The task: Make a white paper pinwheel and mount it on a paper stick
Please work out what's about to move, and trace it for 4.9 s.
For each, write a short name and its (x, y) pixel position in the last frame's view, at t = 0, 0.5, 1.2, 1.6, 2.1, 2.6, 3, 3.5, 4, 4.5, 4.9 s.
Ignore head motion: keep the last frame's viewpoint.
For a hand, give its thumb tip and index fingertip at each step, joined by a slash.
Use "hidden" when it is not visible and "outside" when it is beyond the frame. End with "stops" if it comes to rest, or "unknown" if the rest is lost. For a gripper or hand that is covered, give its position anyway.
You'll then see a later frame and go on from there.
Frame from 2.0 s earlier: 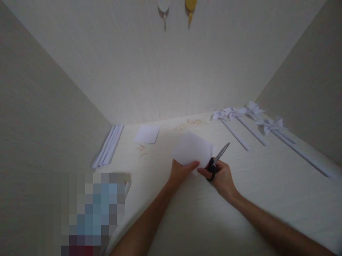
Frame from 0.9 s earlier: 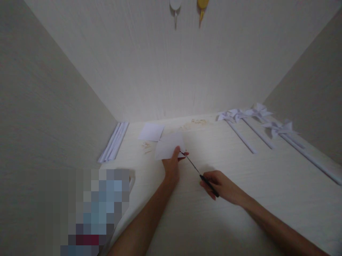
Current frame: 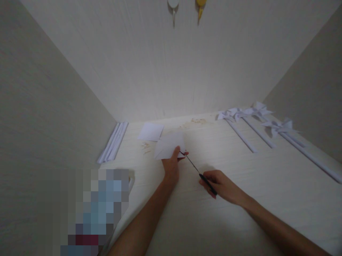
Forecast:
white paper square with diagonal slits: (170, 146) (170, 146) (201, 150) (206, 149) (201, 156) (190, 148) (191, 149) (191, 149) (193, 150) stops
black-handled scissors: (198, 173) (198, 173) (226, 151) (238, 149) (236, 148) (220, 160) (215, 165) (214, 165) (215, 165) stops
left hand: (179, 146)/(173, 142) (178, 146)/(173, 142) (194, 154)/(194, 152) (194, 154)/(190, 156) (203, 165)/(198, 154) (192, 152)/(189, 147) (193, 152)/(189, 150) (193, 153)/(189, 151) (195, 155)/(191, 151) stops
right hand: (198, 180)/(209, 190) (197, 183)/(207, 189) (211, 162)/(213, 160) (219, 155)/(224, 153) (219, 154)/(222, 151) (201, 170)/(205, 167) (198, 172)/(202, 171) (199, 172)/(202, 171) (199, 172)/(203, 172) stops

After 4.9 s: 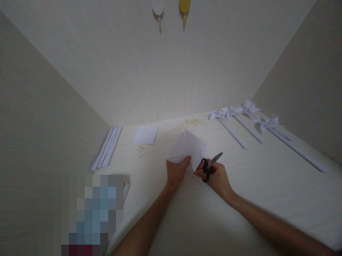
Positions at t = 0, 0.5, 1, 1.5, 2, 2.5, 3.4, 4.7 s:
white paper square with diagonal slits: (188, 151) (187, 150) (187, 150) (188, 150) (188, 150) (188, 150) (167, 150) (164, 150)
black-handled scissors: (211, 164) (211, 165) (209, 165) (209, 165) (212, 164) (211, 164) (196, 165) (194, 172)
left hand: (189, 156)/(187, 154) (189, 155)/(186, 154) (189, 155)/(186, 153) (189, 156)/(187, 154) (190, 156)/(187, 154) (190, 157)/(186, 152) (174, 149)/(175, 150) (172, 149)/(174, 149)
right hand: (194, 171)/(199, 171) (193, 172)/(198, 172) (193, 172)/(198, 171) (193, 172)/(199, 171) (194, 170)/(202, 170) (195, 168)/(202, 170) (193, 173)/(199, 177) (192, 181)/(204, 184)

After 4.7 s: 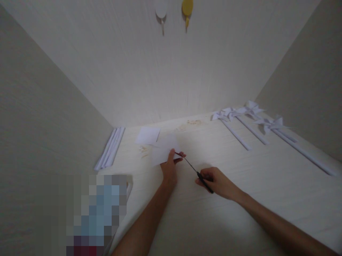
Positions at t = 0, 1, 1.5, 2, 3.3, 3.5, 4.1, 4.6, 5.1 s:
white paper square with diagonal slits: (167, 150) (198, 151) (200, 158) (197, 155) (187, 153) (183, 151) (187, 152) (189, 154) (190, 155)
black-handled scissors: (196, 173) (220, 151) (228, 148) (232, 149) (219, 156) (216, 160) stops
left hand: (174, 149)/(176, 150) (183, 152)/(180, 152) (198, 164)/(197, 162) (201, 164)/(195, 154) (196, 159)/(195, 164) (192, 157)/(192, 162) (195, 158)/(193, 160) (197, 160)/(193, 154) (198, 161)/(194, 157)
right hand: (194, 182)/(207, 185) (207, 161)/(209, 160) (214, 156)/(216, 152) (216, 154)/(218, 151) (202, 165)/(206, 164) (199, 170)/(203, 167) (199, 170)/(205, 166) stops

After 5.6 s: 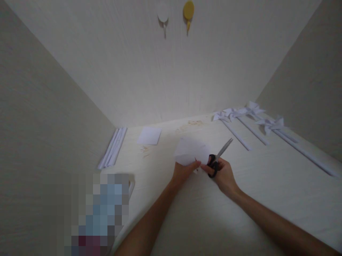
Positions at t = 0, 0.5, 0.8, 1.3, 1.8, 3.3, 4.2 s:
white paper square with diagonal slits: (192, 154) (169, 149) stops
black-handled scissors: (217, 157) (198, 165) (196, 172) (196, 171) (197, 171) (204, 164) (203, 145)
left hand: (198, 161)/(195, 159) (176, 149)/(179, 152) (175, 149)/(177, 152) (174, 148)/(176, 151) (176, 149)/(176, 151) (174, 148)/(175, 150) (181, 151)/(181, 152)
right hand: (201, 166)/(207, 166) (197, 174)/(203, 180) (196, 182)/(208, 184) (196, 180)/(208, 184) (196, 180)/(208, 185) (203, 172)/(212, 178) (211, 148)/(211, 148)

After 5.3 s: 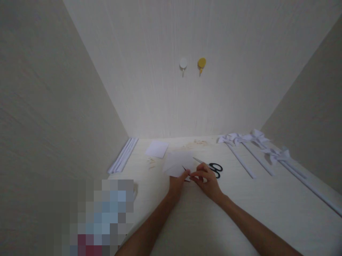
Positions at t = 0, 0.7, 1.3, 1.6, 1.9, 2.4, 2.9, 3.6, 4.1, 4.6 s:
white paper square with diagonal slits: (180, 165) (183, 170) (183, 168) (183, 169) (185, 171) (186, 172) stops
left hand: (189, 170)/(187, 169) (171, 166)/(175, 166) (182, 170)/(183, 173) (184, 172)/(183, 172) (185, 173)/(183, 170) (186, 174)/(186, 174) (188, 176)/(188, 176) (186, 173)/(185, 172) stops
right hand: (192, 177)/(191, 177) (193, 180)/(190, 185) (193, 175)/(190, 175) (192, 173)/(190, 171) (192, 173)/(190, 172) (191, 174)/(194, 168) (192, 171)/(197, 168) (194, 171)/(194, 171) stops

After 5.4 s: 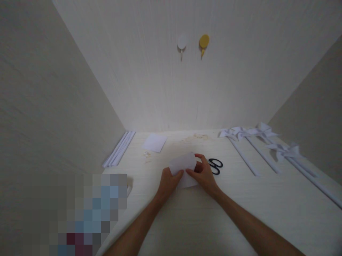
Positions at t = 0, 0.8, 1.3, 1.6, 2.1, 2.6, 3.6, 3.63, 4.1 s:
white paper square with diagonal slits: (184, 169) (184, 172) (184, 172) (184, 172) (183, 171) (174, 164) (179, 165) (179, 165) (174, 162)
left hand: (183, 170)/(183, 169) (185, 172)/(181, 168) (185, 172)/(182, 166) (185, 172)/(182, 167) (183, 170)/(180, 167) (174, 162)/(169, 161) (181, 167)/(178, 164) (181, 167)/(178, 164) (174, 162)/(171, 161)
right hand: (187, 170)/(194, 157) (187, 172)/(192, 158) (187, 172)/(192, 158) (187, 172)/(192, 158) (186, 170)/(193, 158) (191, 169)/(187, 164) (184, 171)/(187, 172) (184, 171)/(187, 173) (184, 177)/(183, 174)

